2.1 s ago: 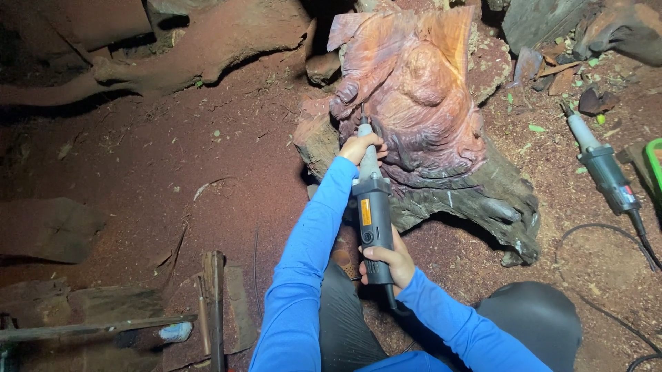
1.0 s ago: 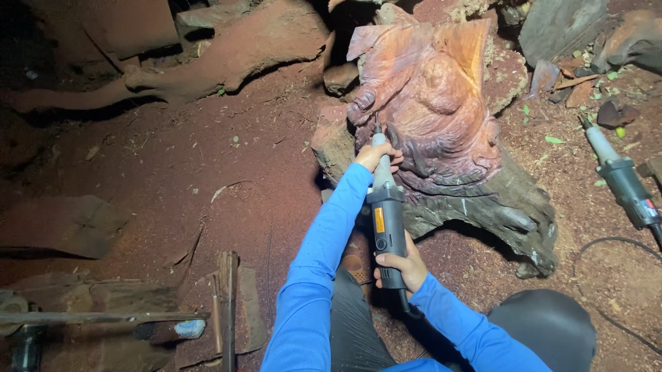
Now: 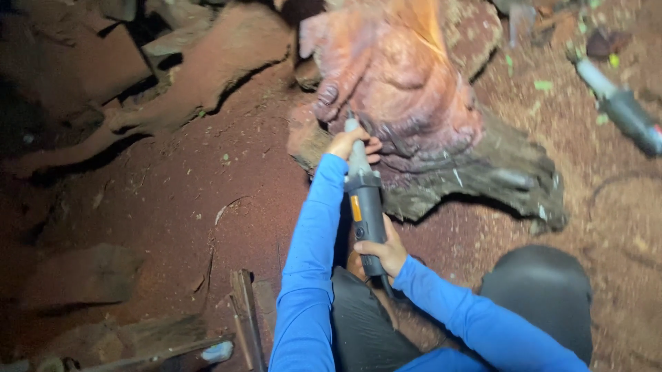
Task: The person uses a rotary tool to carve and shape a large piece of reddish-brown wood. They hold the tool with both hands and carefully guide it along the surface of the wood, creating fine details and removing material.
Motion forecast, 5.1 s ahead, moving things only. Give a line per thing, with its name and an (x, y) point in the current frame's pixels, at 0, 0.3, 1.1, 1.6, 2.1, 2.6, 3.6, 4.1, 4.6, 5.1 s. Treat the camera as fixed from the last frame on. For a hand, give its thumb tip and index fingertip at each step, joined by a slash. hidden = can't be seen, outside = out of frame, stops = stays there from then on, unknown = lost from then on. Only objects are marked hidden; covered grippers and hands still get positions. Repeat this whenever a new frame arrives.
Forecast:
dark gray rotary tool with orange label: (365, 199) (370, 197) (384, 202) (381, 205) (379, 208) (379, 209) (380, 207) (376, 201) (378, 203) (377, 206)
left hand: (371, 137)/(371, 135) (380, 133)/(379, 133) (391, 134)/(386, 132) (383, 138)/(384, 132) (381, 141)/(382, 134) (380, 141)/(382, 135) (379, 144)/(384, 137) (376, 139)/(376, 140) stops
right hand: (354, 246)/(366, 213) (356, 244)/(373, 207) (368, 255)/(377, 224) (369, 259)/(378, 220) (367, 261)/(377, 224) (369, 263)/(383, 219) (374, 261)/(389, 214) (369, 261)/(381, 216) stops

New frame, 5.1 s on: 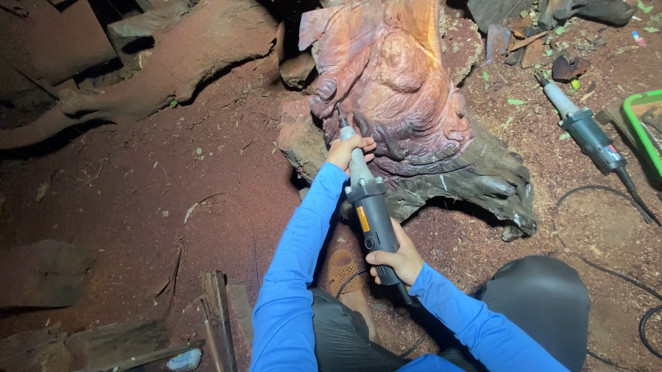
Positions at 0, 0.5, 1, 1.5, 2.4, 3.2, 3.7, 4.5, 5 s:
right hand: (366, 258)/(374, 216) (360, 257)/(370, 216) (356, 256)/(367, 217) (347, 255)/(361, 218) (360, 261)/(368, 219) (364, 262)/(370, 219) stops

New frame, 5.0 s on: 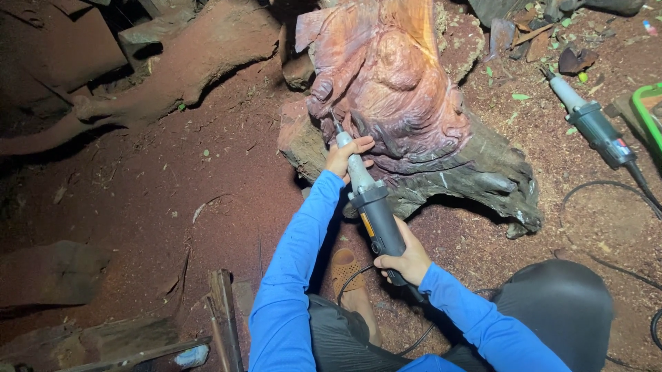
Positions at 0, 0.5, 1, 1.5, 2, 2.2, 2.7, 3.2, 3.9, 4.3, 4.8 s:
left hand: (364, 149)/(370, 138) (364, 148)/(371, 138) (366, 148)/(371, 140) (365, 146)/(369, 143) (368, 143)/(369, 141) (370, 141)/(369, 140) (364, 142)/(364, 142) (367, 143)/(366, 142) (368, 137)/(374, 130) stops
right hand: (373, 263)/(382, 213) (372, 262)/(380, 213) (372, 261)/(382, 212) (371, 259)/(380, 212) (370, 259)/(378, 213) (369, 258)/(378, 213) (368, 257)/(378, 212) (370, 260)/(379, 213) (383, 264)/(399, 201) stops

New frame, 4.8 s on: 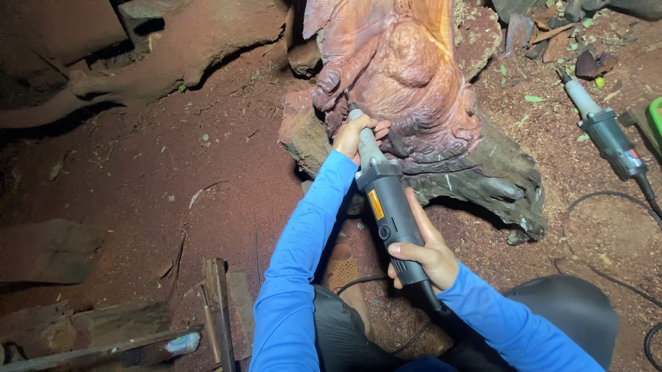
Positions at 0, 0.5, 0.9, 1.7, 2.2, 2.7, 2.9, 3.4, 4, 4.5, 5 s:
left hand: (376, 123)/(378, 119) (379, 122)/(382, 118) (376, 125)/(380, 118) (375, 125)/(378, 118) (374, 126)/(379, 119) (373, 126)/(379, 120) (372, 125)/(378, 118) (370, 123)/(373, 132) (368, 129)/(381, 123) stops
right hand: (389, 252)/(407, 189) (383, 254)/(404, 193) (383, 256)/(404, 195) (387, 257)/(406, 193) (389, 257)/(407, 193) (387, 257)/(403, 191) (391, 257)/(405, 191) (409, 250)/(413, 189) (410, 250)/(413, 187) (405, 248)/(409, 185) (412, 248)/(415, 187)

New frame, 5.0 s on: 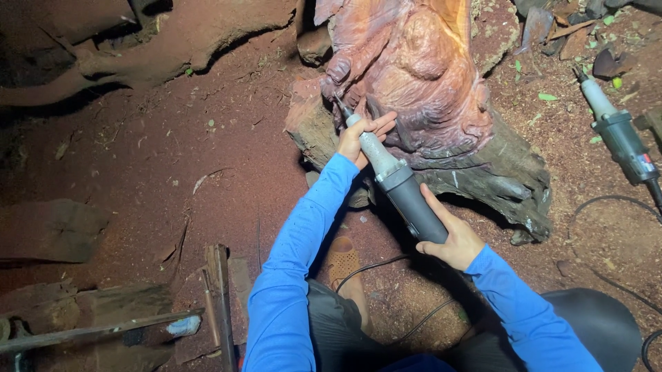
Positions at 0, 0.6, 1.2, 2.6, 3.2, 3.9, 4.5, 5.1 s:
dark gray rotary tool with orange label: (404, 189) (399, 190) (392, 214) (387, 179) (384, 180) (400, 199) (383, 194) (381, 193)
left hand: (375, 125)/(390, 118) (369, 131)/(387, 115) (367, 144)/(380, 137) (357, 122)/(354, 124) (348, 126)/(353, 127) (368, 136)/(376, 137) (352, 139)/(363, 136) (356, 137)/(360, 139)
right hand: (416, 245)/(422, 183) (412, 250)/(413, 187) (403, 277)/(412, 213) (404, 232)/(405, 183) (404, 229)/(401, 179) (419, 253)/(424, 201) (404, 248)/(406, 195) (398, 252)/(403, 196)

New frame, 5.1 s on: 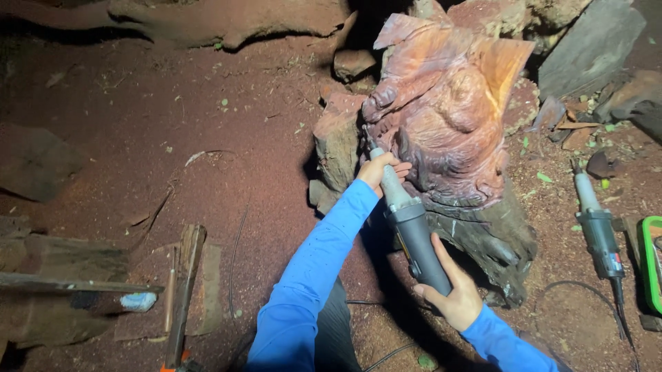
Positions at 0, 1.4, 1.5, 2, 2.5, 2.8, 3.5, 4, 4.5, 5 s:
dark gray rotary tool with orange label: (411, 224) (424, 221) (426, 219) (428, 224) (422, 217) (422, 220) (408, 217) stops
left hand: (397, 162)/(399, 164) (406, 162)/(397, 163) (407, 162)/(403, 162) (411, 161)/(397, 161) (403, 159)/(405, 160) (403, 162)/(406, 161) (398, 157)/(404, 155) (398, 160)/(404, 158) (391, 159)/(398, 156) (392, 161)/(400, 159)
right hand: (418, 289)/(437, 234) (442, 279)/(454, 228) (444, 279)/(454, 228) (439, 286)/(450, 232) (433, 283)/(446, 227) (435, 286)/(449, 231) (412, 286)/(430, 232) (410, 290)/(430, 234) (411, 284)/(424, 228) (416, 286)/(427, 227)

